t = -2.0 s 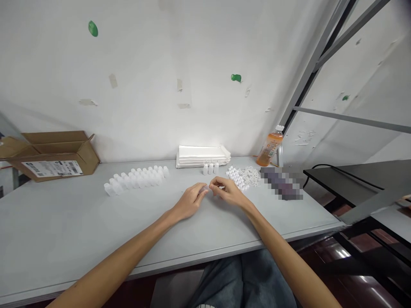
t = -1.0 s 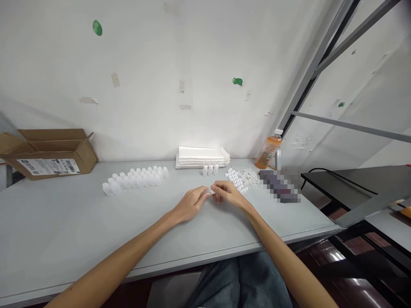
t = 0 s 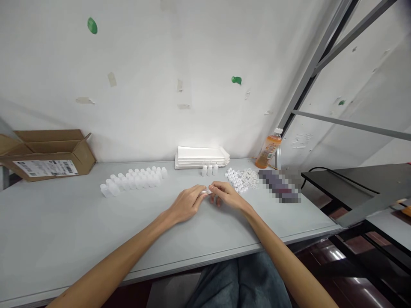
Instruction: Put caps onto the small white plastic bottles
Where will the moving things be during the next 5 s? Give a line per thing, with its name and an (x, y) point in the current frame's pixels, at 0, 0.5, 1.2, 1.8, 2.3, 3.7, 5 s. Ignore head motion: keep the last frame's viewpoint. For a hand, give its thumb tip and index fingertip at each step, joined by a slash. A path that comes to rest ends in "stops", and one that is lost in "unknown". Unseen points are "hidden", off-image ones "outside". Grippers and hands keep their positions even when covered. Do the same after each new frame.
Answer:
small white plastic bottle: (204, 192) (207, 195) (197, 182) (197, 185) (197, 188) (198, 193) (200, 196)
small white bottle cap: (209, 192) (211, 194) (199, 177) (200, 181) (201, 186) (203, 190) (203, 195)
left hand: (205, 194)/(207, 196) (207, 196)/(210, 197) (200, 183)/(202, 183) (202, 186)/(202, 188) (200, 187)/(200, 192) (203, 192)/(205, 192) (202, 196)/(205, 197)
right hand: (207, 187)/(211, 197) (208, 187)/(210, 198) (208, 188)/(206, 187) (213, 182)/(211, 182) (212, 186)/(210, 182) (209, 190)/(208, 191) (209, 195)/(208, 190)

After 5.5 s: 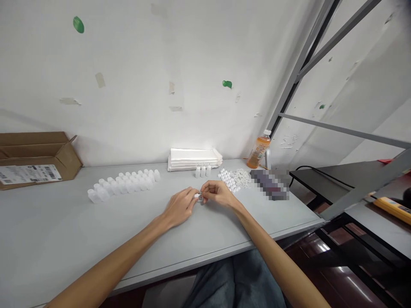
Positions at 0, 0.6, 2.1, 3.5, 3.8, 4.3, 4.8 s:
small white plastic bottle: (195, 197) (194, 193) (193, 174) (195, 172) stops
small white bottle cap: (198, 196) (198, 191) (193, 170) (195, 168) stops
left hand: (196, 196)/(200, 197) (191, 193)/(198, 189) (194, 174)/(190, 175) (195, 177)/(193, 174) (196, 176)/(195, 174) (198, 177)/(196, 171) (172, 172)/(173, 166)
right hand: (202, 195)/(202, 194) (207, 186)/(207, 186) (211, 186)/(212, 192) stops

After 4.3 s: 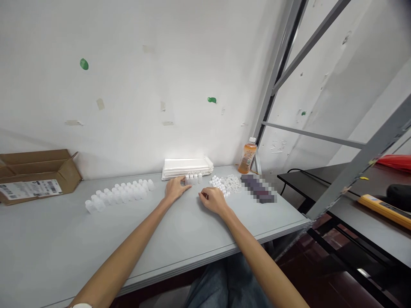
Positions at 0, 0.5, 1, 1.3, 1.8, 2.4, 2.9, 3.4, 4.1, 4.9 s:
small white plastic bottle: (151, 185) (154, 184) (157, 183) (167, 187) (179, 195) (185, 204) (186, 206) (186, 206) (188, 197) (186, 195)
small white dropper tip: hidden hidden hidden hidden hidden hidden (233, 180) (232, 174) (198, 178) (191, 188)
left hand: (190, 184)/(189, 179) (164, 181)/(166, 175) (157, 181)/(156, 182) (168, 190)/(167, 191) (180, 199)/(179, 198) (186, 206)/(188, 204) (187, 206)/(189, 205) (187, 207)/(189, 206) (191, 197)/(192, 197) (191, 195)/(192, 191)
right hand: (201, 194)/(202, 200) (201, 194)/(202, 200) (202, 194)/(203, 201) (202, 193)/(202, 199) (237, 177)/(236, 177) (231, 183)/(232, 181) (234, 181)/(232, 182) (234, 175)/(233, 177) (197, 179)/(197, 182) (193, 190)/(192, 187)

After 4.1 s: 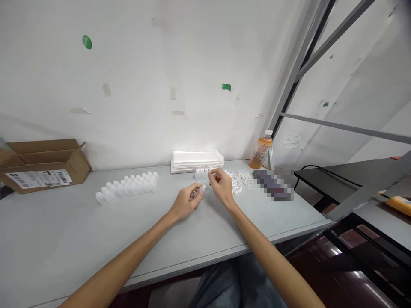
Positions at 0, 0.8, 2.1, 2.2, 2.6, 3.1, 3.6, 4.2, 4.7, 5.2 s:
small white dropper tip: (210, 172) (204, 182) (200, 190) (199, 192) (200, 192) (202, 188) stops
right hand: (210, 173)/(209, 176) (206, 184)/(204, 181) (201, 193)/(200, 191) (200, 194)/(200, 194) (200, 194)/(200, 193) (202, 190)/(201, 188) stops

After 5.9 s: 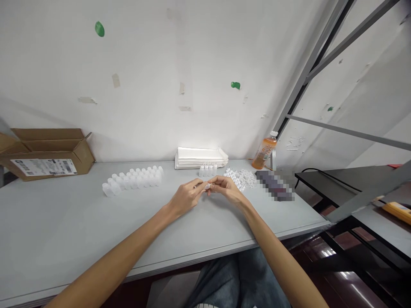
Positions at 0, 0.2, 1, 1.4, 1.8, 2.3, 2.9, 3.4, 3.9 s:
small white bottle cap: hidden hidden hidden (238, 182) (234, 182) (213, 182) (212, 185) stops
left hand: (202, 189)/(209, 187) (204, 189)/(207, 184) (206, 184)/(207, 175) (207, 186)/(207, 180) (210, 190)/(207, 186) (213, 193)/(209, 190) (211, 190)/(209, 190) stops
right hand: (210, 186)/(207, 185) (209, 185)/(205, 185) (229, 170)/(227, 167) (241, 179)/(241, 182) (235, 180)/(236, 185) (216, 177)/(215, 182) (214, 180)/(215, 184) (212, 187)/(211, 184) (214, 188)/(211, 185)

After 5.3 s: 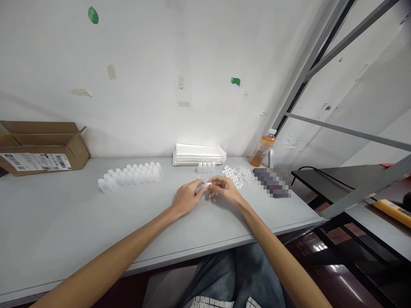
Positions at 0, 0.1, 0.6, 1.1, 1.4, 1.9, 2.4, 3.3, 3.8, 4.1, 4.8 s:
small white plastic bottle: (201, 188) (201, 188) (201, 188) (202, 187) (203, 189) (201, 187) (202, 189) (204, 190) (206, 193) (207, 197) (206, 187)
small white bottle cap: (208, 185) (207, 186) (208, 184) (208, 185) (208, 186) (208, 185) (208, 187) (209, 187) (211, 193) (211, 198) (211, 185)
left hand: (205, 188)/(206, 187) (206, 189)/(206, 187) (205, 188)/(207, 186) (206, 187)/(207, 185) (206, 190)/(209, 187) (207, 187)/(207, 185) (208, 190)/(209, 185) (207, 191)/(210, 187) (207, 195)/(212, 192) (208, 198)/(213, 197) (204, 188)/(213, 184)
right hand: (208, 186)/(208, 184) (208, 184)/(209, 188) (207, 183)/(210, 188) (209, 183)/(211, 189) (209, 182)/(215, 194) (208, 185)/(208, 191) (208, 182)/(217, 195) (208, 182)/(216, 193) (216, 178)/(213, 180) (212, 184)/(209, 184) (214, 181)/(213, 180)

